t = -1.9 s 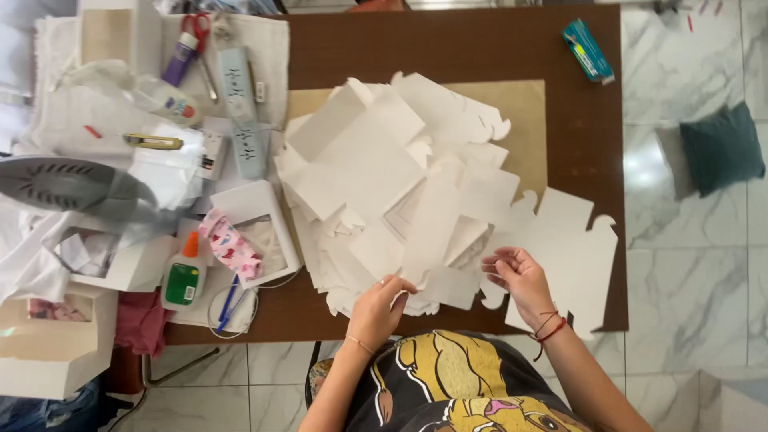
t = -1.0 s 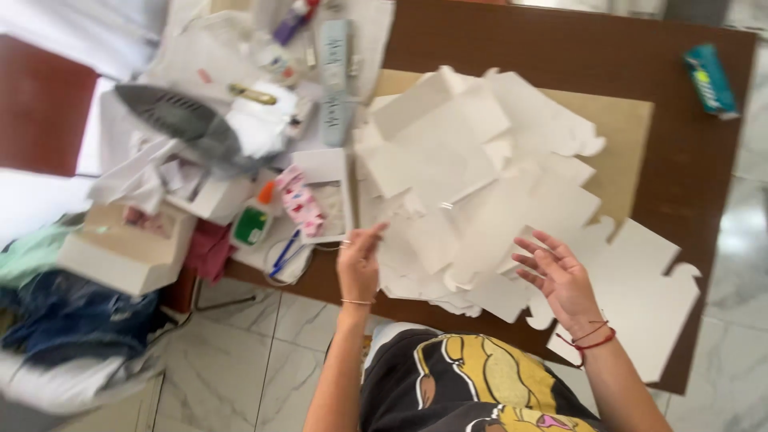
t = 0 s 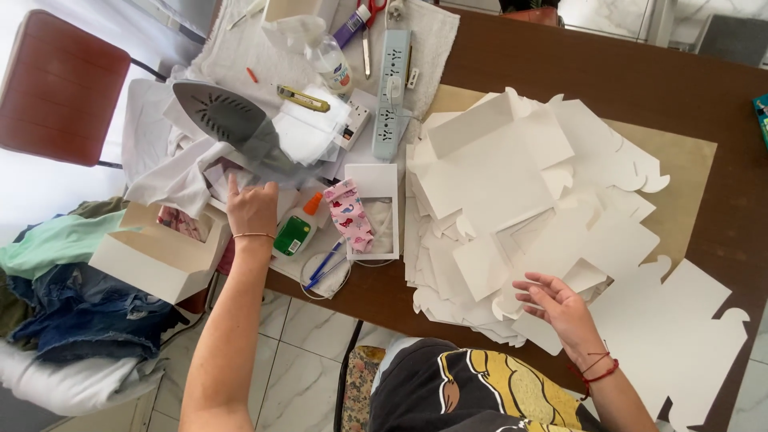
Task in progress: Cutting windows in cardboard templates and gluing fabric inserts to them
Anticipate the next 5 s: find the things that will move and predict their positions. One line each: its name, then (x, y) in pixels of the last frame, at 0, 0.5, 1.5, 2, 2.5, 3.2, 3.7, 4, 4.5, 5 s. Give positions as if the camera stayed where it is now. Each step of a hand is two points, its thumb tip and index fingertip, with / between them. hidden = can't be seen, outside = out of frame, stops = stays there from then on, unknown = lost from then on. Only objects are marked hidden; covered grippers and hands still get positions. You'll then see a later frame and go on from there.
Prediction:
red-handled scissors: (366, 26) (366, 26) (366, 26) (366, 26) (366, 26) (369, 31) (409, 47) (549, 269) (619, 401) (682, 361)
clear plastic sheet: (540, 250) (553, 254) (572, 261) (574, 276) hidden hidden hidden hidden hidden (585, 283)
left hand: (253, 200)/(267, 205) (497, 347)/(502, 335) (513, 297)/(522, 285) (500, 266)/(507, 261) (404, 113)/(401, 103) (368, 63)/(359, 64) (405, 87)/(402, 86) (499, 300)/(496, 303) (593, 401)/(578, 394) (546, 284)/(544, 267)
right hand: (531, 289)/(524, 277) (620, 288)/(534, 282) (615, 301)/(631, 284) (636, 307)/(643, 294) (554, 269)/(550, 255) (539, 277)/(533, 270) (541, 263)/(537, 254) (593, 305)/(578, 275) (618, 419)/(609, 381) (641, 368)/(651, 361)

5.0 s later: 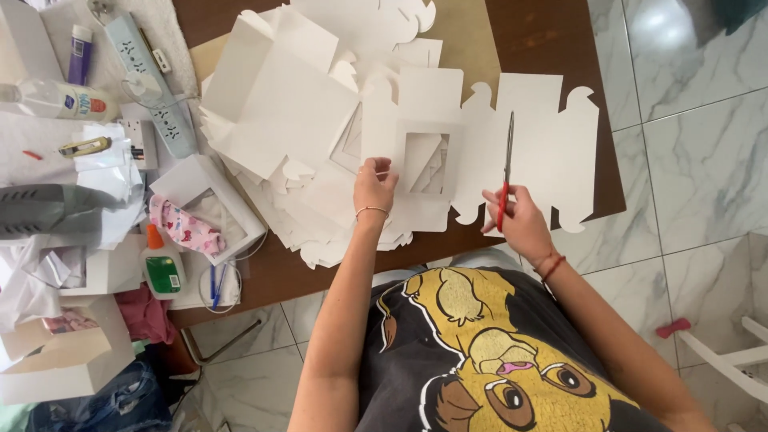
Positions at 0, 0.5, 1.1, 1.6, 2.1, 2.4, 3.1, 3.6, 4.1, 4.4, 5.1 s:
red-handled scissors: (505, 180) (486, 157) (486, 155) (492, 153) (503, 217) (484, 227) (488, 222) (485, 217) (483, 215) (482, 214) (490, 208)
clear plastic sheet: (430, 156) (433, 161) (433, 159) (437, 149) (407, 133) (405, 140) (408, 136) (405, 137) (404, 136) (403, 137) (418, 137)
left hand: (398, 179)/(387, 165) (396, 184)/(393, 161) (399, 181)/(389, 161) (400, 173)/(401, 167) (360, 160)/(353, 143) (365, 173)/(358, 154) (375, 177)/(368, 157) (373, 177)/(366, 157) (372, 173)/(369, 156) (375, 173)/(372, 156) (402, 184)/(403, 164)
right hand: (483, 207)/(495, 194) (469, 181)/(479, 172) (466, 177)/(477, 169) (470, 178)/(480, 170) (498, 256)/(479, 231) (472, 276)/(469, 235) (471, 269)/(469, 224) (469, 267)/(471, 224) (464, 258)/(472, 224) (463, 256)/(469, 229) (466, 238)/(470, 230)

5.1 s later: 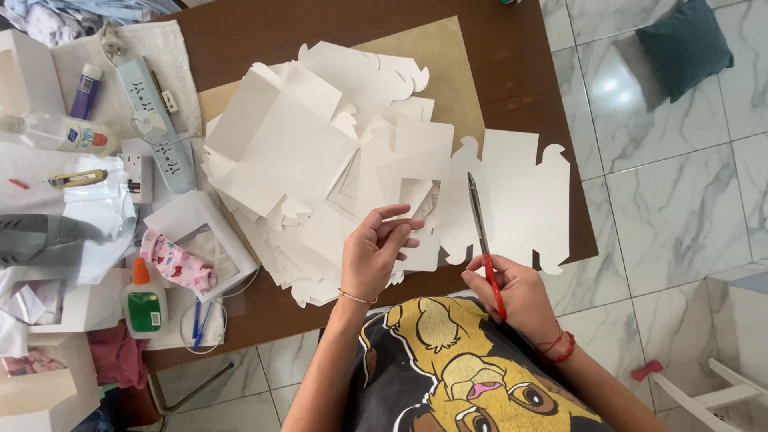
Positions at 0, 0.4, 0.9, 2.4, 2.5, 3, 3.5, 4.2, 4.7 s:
red-handled scissors: (485, 252) (491, 249) (494, 245) (468, 203) (468, 201) (468, 200) (463, 203) stops
clear plastic sheet: (420, 186) (420, 196) (427, 223) (418, 203) (418, 203) stops
left hand: (405, 228)/(406, 210) (415, 235)/(420, 213) (425, 239)/(429, 218) (395, 214)/(387, 209) (392, 212)/(387, 207) (404, 215)/(392, 208) (403, 214)/(389, 211) (402, 212)/(390, 214) (391, 226)/(390, 216)
right hand: (463, 280)/(465, 272) (470, 275)/(471, 269) (471, 269)/(473, 264) (446, 226)/(460, 219) (446, 224)/(458, 219) (447, 222)/(457, 217) (444, 225)/(453, 219) stops

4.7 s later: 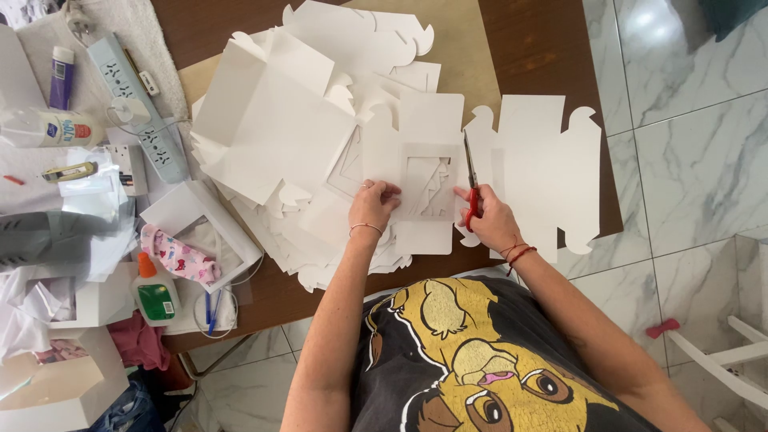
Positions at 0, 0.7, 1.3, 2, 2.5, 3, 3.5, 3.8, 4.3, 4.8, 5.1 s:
red-handled scissors: (473, 184) (473, 184) (473, 183) (531, 170) (571, 155) (641, 160) (691, 45) outside (392, 131) (361, 175) (361, 175)
white cardboard box template with window: (480, 175) (480, 175) (480, 175) (480, 175) (481, 179) (497, 185) (524, 159) (507, 137) (496, 142) stops
clear plastic sheet: (428, 182) (430, 182) (430, 181) (428, 181) (504, 192) stops
left hand: (398, 205)/(397, 194) (405, 197)/(419, 172) (393, 203)/(420, 169) (407, 197)/(421, 169) (373, 198)/(360, 183) (396, 224)/(385, 202) (457, 259)/(447, 251) (525, 259)/(519, 258) (526, 262)/(523, 254) (425, 239)/(368, 199) (409, 249)/(349, 208)
right hand: (460, 211)/(464, 201) (458, 213)/(462, 200) (461, 211)/(465, 199) (524, 202)/(534, 182) (561, 188)/(576, 170) (614, 189)/(639, 179) (670, 84)/(693, 52) (566, 3)/outside (412, 136)/(404, 125) (429, 37)/(419, 29) outside

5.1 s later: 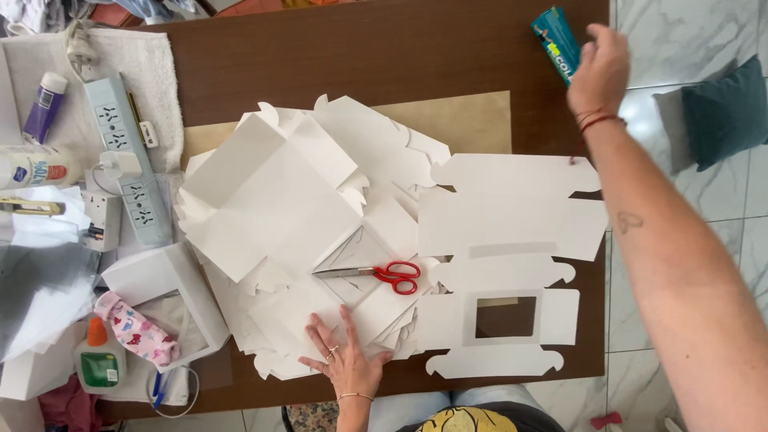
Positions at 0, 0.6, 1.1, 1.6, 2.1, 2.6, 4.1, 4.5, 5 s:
clear plastic sheet: (503, 317) (503, 317) (503, 317) (503, 317) (503, 317) (503, 317) (503, 317) (503, 323) (506, 334)
teal glue tube: hidden (594, 54) (494, 355) (520, 416) (531, 431) outside (593, 382) (608, 340) (575, 338)
small translucent glue cap: hidden hidden hidden (534, 407) (549, 416) (579, 412) (576, 282) stops
teal glue carton: (558, 44) (540, 80) (540, 80) hidden hidden hidden hidden hidden hidden
left hand: (392, 358)/(339, 308) (363, 360)/(312, 313) (489, 359)/(489, 343) (516, 417)/(509, 428) (519, 431)/outside outside (541, 379)/(518, 367) (491, 350)/(457, 331) (487, 356)/(478, 354)
right hand: (591, 47)/(589, 28) (586, 57)/(592, 60) (505, 360)/(495, 347) (535, 403)/(530, 401) (557, 418)/(546, 408) (586, 418)/(579, 404) (589, 374)/(591, 372) (592, 340)/(601, 326) (561, 339)/(564, 328)

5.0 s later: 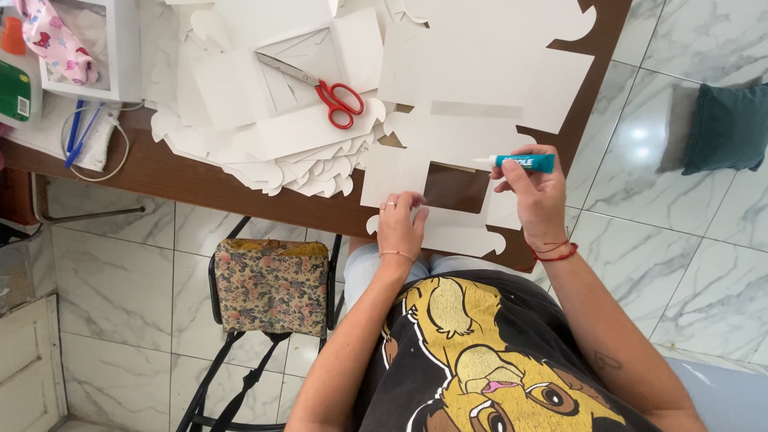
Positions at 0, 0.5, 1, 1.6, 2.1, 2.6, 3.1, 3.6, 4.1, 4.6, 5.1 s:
clear plastic sheet: (454, 202) (446, 241) (446, 242) (448, 243) stops
teal glue tube: (523, 162) (451, 159) (438, 163) (435, 171) (432, 183) (430, 201) (475, 212) (478, 213) (448, 206) (507, 211) (517, 177)
left hand: (428, 213)/(421, 204) (417, 256)/(415, 252) (416, 254)/(414, 247) stops
right hand: (509, 159)/(516, 151) (439, 162)/(437, 153) (429, 166)/(425, 159) (427, 174)/(420, 168) (423, 188)/(417, 180) (422, 206)/(415, 198) (465, 214)/(459, 206) (468, 215)/(463, 208) (439, 209)/(431, 202) (498, 214)/(490, 207) (509, 179)/(502, 172)

